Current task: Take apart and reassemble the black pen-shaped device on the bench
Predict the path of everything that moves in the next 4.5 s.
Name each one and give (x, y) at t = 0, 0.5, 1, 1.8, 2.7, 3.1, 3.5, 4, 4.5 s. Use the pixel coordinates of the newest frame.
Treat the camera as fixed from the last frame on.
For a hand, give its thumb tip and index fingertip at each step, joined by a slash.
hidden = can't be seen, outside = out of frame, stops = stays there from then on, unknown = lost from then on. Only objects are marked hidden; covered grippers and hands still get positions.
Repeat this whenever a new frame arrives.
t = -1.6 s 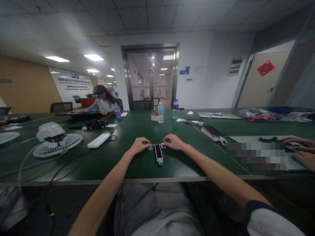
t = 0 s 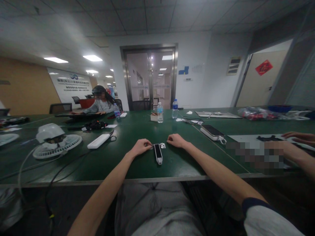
right hand: (167, 142)/(168, 142) (165, 144)/(163, 143) (163, 145)/(162, 144) stops

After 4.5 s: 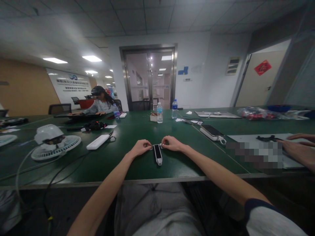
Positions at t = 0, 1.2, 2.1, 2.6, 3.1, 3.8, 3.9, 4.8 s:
right hand: (163, 145)/(163, 144) (162, 146)/(162, 144) (164, 141)/(163, 140) (156, 143)/(154, 141) (160, 141)/(158, 139) (163, 146)/(163, 145) stops

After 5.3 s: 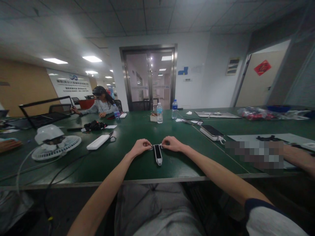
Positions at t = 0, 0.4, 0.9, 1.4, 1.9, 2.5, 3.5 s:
left hand: (152, 147)/(151, 145) (151, 146)/(151, 146) (152, 147)/(151, 145) (151, 146)/(151, 145) (149, 144)/(151, 145) (149, 144)/(151, 145) (147, 142)/(149, 143)
right hand: (163, 145)/(163, 146) (163, 145)/(163, 145) (163, 145)/(163, 145) (163, 145)/(163, 145) (163, 145)/(163, 145) (163, 145)/(163, 145) (159, 143)/(160, 136)

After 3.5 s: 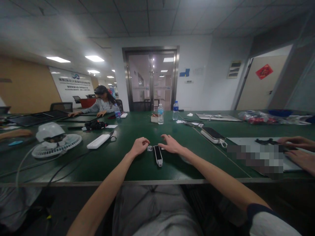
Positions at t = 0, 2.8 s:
left hand: (148, 144)/(150, 145) (139, 145)/(140, 145)
right hand: (160, 145)/(161, 138) (178, 126)/(179, 126)

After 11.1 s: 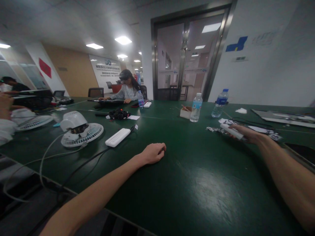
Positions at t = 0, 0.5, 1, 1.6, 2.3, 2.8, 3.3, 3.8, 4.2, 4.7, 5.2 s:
black and silver oblong device: hidden (232, 131) (236, 127) (235, 130) (190, 164) (180, 170) (180, 170) (180, 170) (180, 170) (180, 170) (185, 174)
small metal bracket: (210, 129) (210, 129) (210, 129) (210, 129) (210, 129) (210, 129) (207, 127) (198, 138) (208, 163) (205, 165) (205, 165)
left hand: (164, 152)/(165, 152) (164, 152)/(165, 152) (164, 152)/(165, 152) (164, 152)/(166, 152) (168, 155)/(168, 148) (170, 155)/(176, 153) (172, 155)/(178, 152) (171, 154)/(176, 153) (172, 155)/(176, 154) (183, 159)/(187, 156) (188, 163)/(187, 158)

